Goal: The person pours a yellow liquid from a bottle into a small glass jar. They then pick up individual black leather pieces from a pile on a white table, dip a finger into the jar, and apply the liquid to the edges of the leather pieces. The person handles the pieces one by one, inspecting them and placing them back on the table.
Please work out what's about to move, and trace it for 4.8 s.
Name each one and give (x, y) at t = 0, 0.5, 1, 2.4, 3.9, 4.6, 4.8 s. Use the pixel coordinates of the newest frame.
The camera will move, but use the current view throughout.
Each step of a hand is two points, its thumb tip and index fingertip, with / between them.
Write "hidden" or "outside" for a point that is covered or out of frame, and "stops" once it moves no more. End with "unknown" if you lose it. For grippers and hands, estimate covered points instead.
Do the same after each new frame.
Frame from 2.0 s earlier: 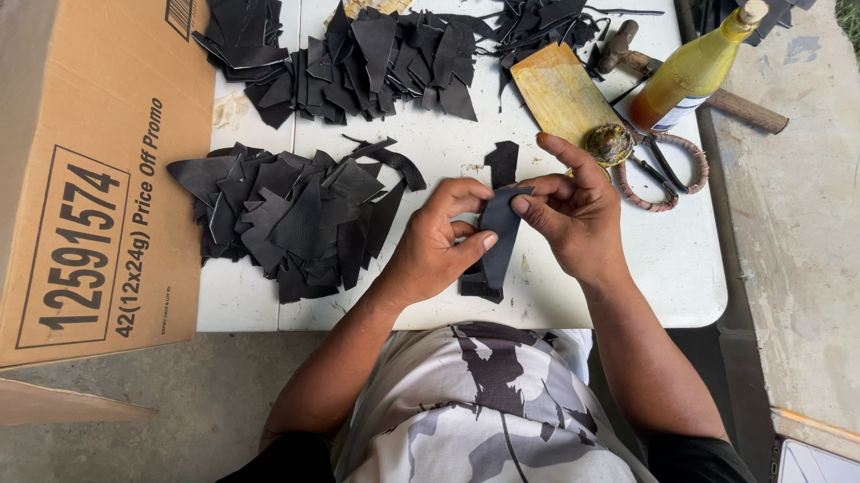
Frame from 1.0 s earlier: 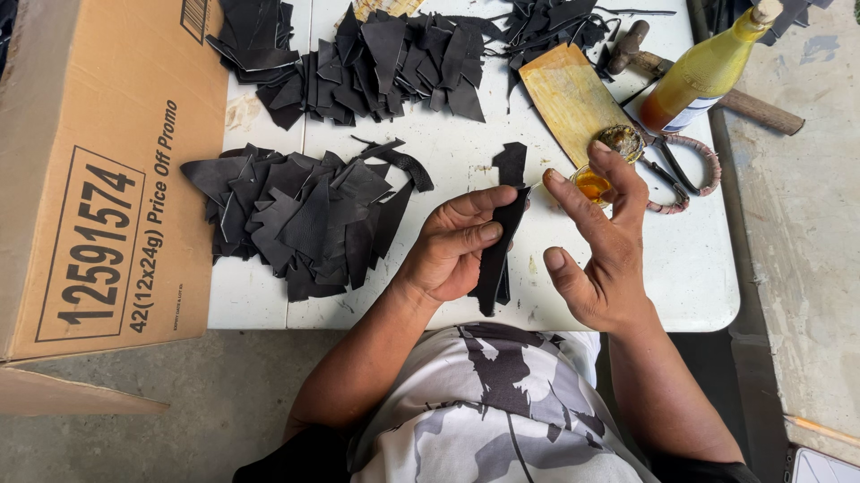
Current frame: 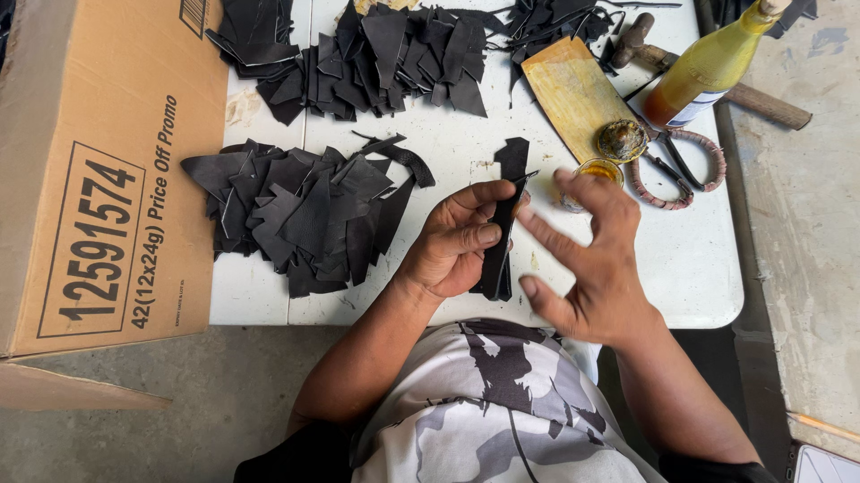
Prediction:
black leather piece, tapered: (500, 233) (510, 218) (506, 215) (492, 251) (485, 244) stops
black leather piece, pointed: hidden hidden hidden hidden (419, 168) (499, 194) (498, 203)
left hand: (494, 234)/(509, 189) (490, 248)/(521, 168) (488, 251)/(517, 165) (478, 262)/(477, 263) (403, 167)/(394, 170) (501, 204)/(496, 167) (495, 220)/(504, 171)
right hand: (523, 283)/(522, 220) (514, 314)/(509, 264) (524, 329)/(519, 268) (511, 309)/(550, 233) (603, 211)/(606, 191) (514, 238)/(573, 155) (544, 253)/(567, 178)

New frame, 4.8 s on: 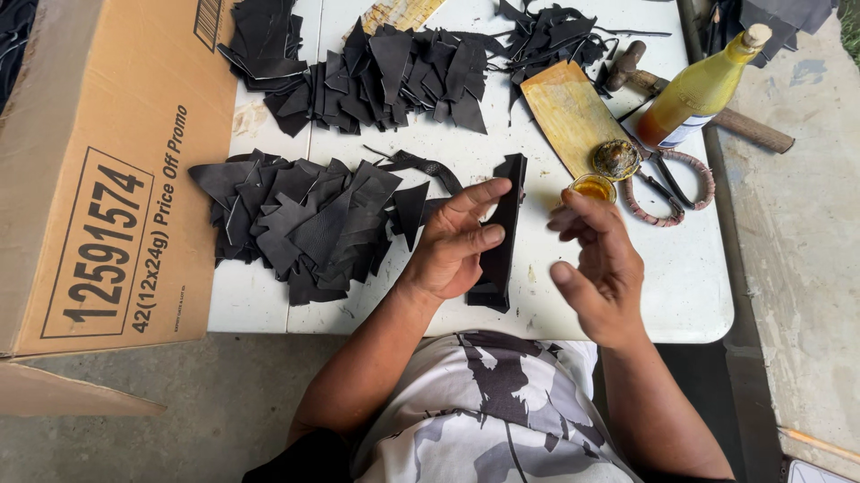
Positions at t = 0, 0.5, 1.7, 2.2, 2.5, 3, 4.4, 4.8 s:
black leather piece, pointed: (503, 219) (525, 242) (524, 223) (515, 218) (508, 170) (552, 173) (527, 178) (527, 178)
black leather piece, triangular: (410, 211) (410, 211) (410, 211) (410, 211) hidden hidden (410, 213) (459, 202)
left hand: (500, 234)/(509, 188) (493, 254)/(513, 202) (497, 261)/(519, 200) (495, 230)/(501, 178) (479, 168)/(485, 162) (516, 168)/(523, 162) (420, 217)/(400, 192) (446, 202)/(452, 162)
right hand: (548, 267)/(569, 196) (553, 254)/(552, 180) (524, 301)/(516, 255) (516, 349)/(504, 311) (597, 289)/(609, 252) (528, 245)/(588, 168) (571, 236)/(582, 205) (577, 239)/(588, 209)

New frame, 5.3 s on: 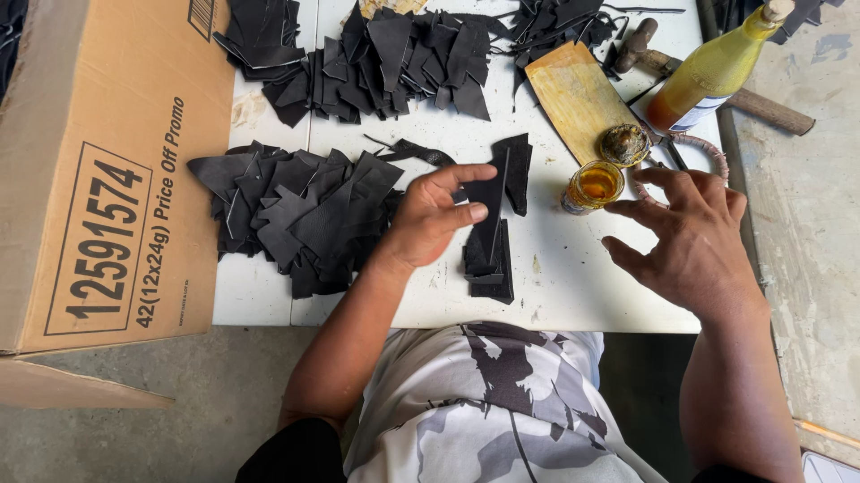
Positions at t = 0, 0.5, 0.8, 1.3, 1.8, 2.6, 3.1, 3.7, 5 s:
black leather piece, triangular: (489, 204) (519, 224) (527, 233) (519, 214) (526, 203) (489, 204) (481, 248) (469, 250) (469, 250)
black leather piece, long: (431, 198) (431, 198) (431, 198) (431, 198) (431, 198) (431, 198) (431, 198) (431, 198) (470, 179)
left hand: (483, 213)/(493, 175) (505, 233)/(527, 180) (510, 246)/(534, 193) (506, 219)/(519, 191) (505, 243)/(533, 178) (486, 212)/(473, 149) (461, 257)/(466, 250) (445, 251)/(467, 233) (465, 176)/(469, 173)
right hand: (612, 249)/(612, 210) (580, 277)/(580, 214) (571, 252)/(576, 177) (548, 330)/(516, 304) (545, 295)/(519, 257) (546, 303)/(566, 225) (513, 318)/(543, 225) (610, 227)/(615, 194) (640, 214)/(732, 155)

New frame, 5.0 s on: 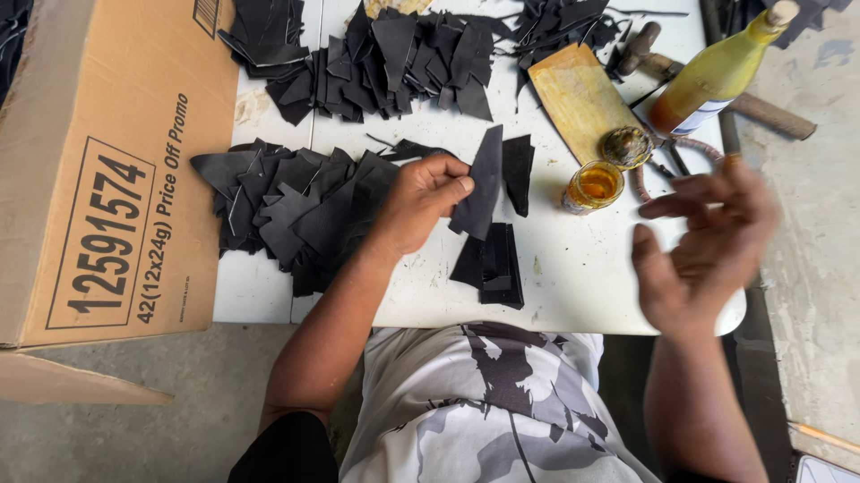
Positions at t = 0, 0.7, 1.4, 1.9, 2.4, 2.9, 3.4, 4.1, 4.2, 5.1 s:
black leather piece, long: (480, 185) (518, 239) (517, 246) (518, 243) (521, 247) (519, 230) (527, 237) (530, 226) (527, 227) (457, 212)
left hand: (470, 183)/(473, 181) (508, 265)/(503, 205) (508, 241)/(527, 193) (507, 239)/(531, 191) (510, 244)/(532, 195) (503, 231)/(514, 203) (507, 255)/(528, 201) (510, 262)/(532, 192) (507, 257)/(531, 185) (452, 225)/(438, 172)
right hand: (641, 224)/(730, 169) (549, 216)/(595, 128) (575, 296)/(563, 222) (553, 302)/(542, 245) (552, 284)/(554, 216) (522, 348)/(514, 301) (546, 286)/(550, 233) (535, 301)/(536, 249) (531, 318)/(524, 277) (558, 273)/(613, 189)

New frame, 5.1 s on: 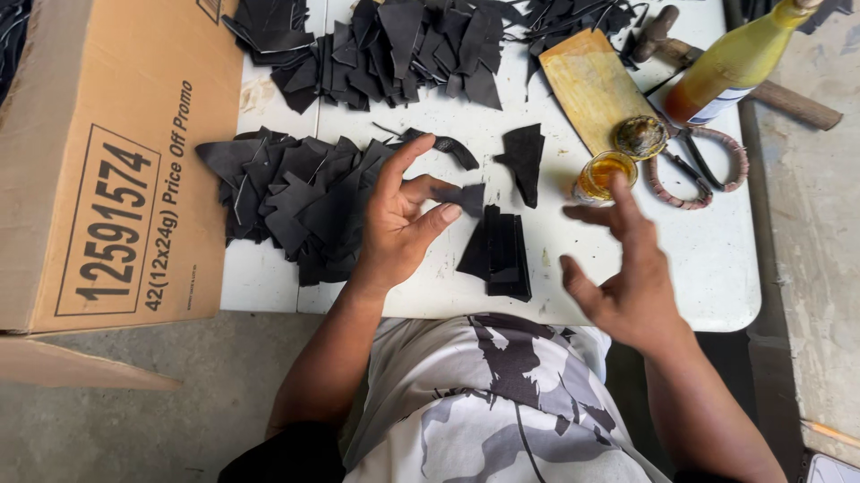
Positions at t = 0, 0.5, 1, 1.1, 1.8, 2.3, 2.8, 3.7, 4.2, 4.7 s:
black leather piece, long: (460, 199) (464, 244) (466, 291) stops
curved textured black leather strip: (446, 144) (446, 144) (446, 144) (446, 144) (449, 117) (496, 158) (510, 166) (498, 192) (517, 249) (511, 245)
left hand: (455, 212)/(441, 158) (443, 265)/(457, 260) (442, 246)/(457, 223) (435, 204)/(439, 183) (469, 114)/(442, 104) (499, 150)/(476, 133) (504, 161)/(513, 125) (503, 159)/(502, 141) (513, 214)/(534, 175) (513, 216)/(530, 180)
right hand: (564, 261)/(622, 174) (525, 304)/(552, 215) (624, 209)/(630, 175) (616, 206)/(620, 178) (609, 204)/(608, 180) (564, 223)/(663, 166) (534, 218)/(612, 154) (520, 251)/(581, 175) (556, 242)/(562, 174) (533, 280)/(534, 230)

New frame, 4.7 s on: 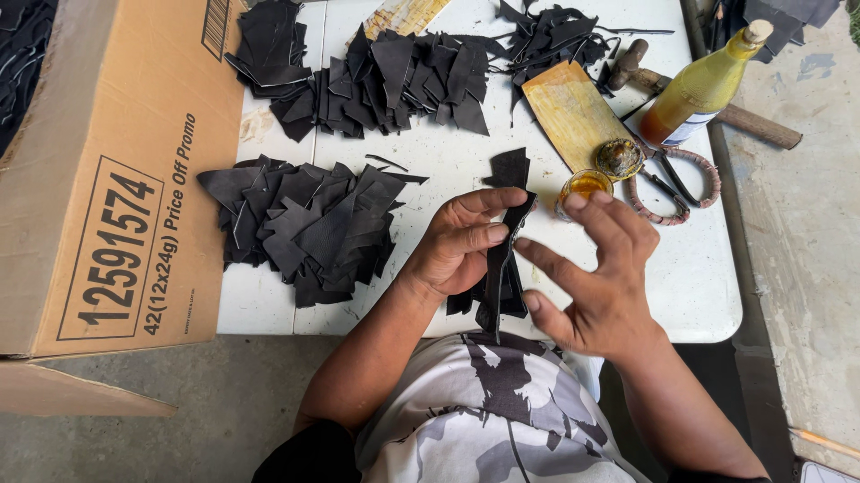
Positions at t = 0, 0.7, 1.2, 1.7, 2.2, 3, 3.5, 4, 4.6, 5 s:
curved textured black leather strip: (500, 259) (505, 252) (507, 252) (499, 235) (499, 230) (502, 226) (500, 218) (497, 203) (509, 207) (513, 209)
left hand: (503, 233)/(518, 199) (498, 230)/(515, 192) (495, 249)/(516, 200) (482, 241)/(490, 204) (488, 238)/(502, 197) (487, 234)/(503, 194) (501, 243)/(502, 205) (499, 239)/(500, 177) (494, 255)/(508, 194) (497, 260)/(518, 193)
right hand: (523, 293)/(522, 246) (534, 318)/(530, 271) (514, 290)/(520, 234) (596, 220)/(596, 198) (568, 250)/(574, 204) (531, 312)/(500, 272) (550, 326)/(526, 225) (523, 303)/(520, 253) (520, 307)/(508, 261) (527, 286)/(520, 255)

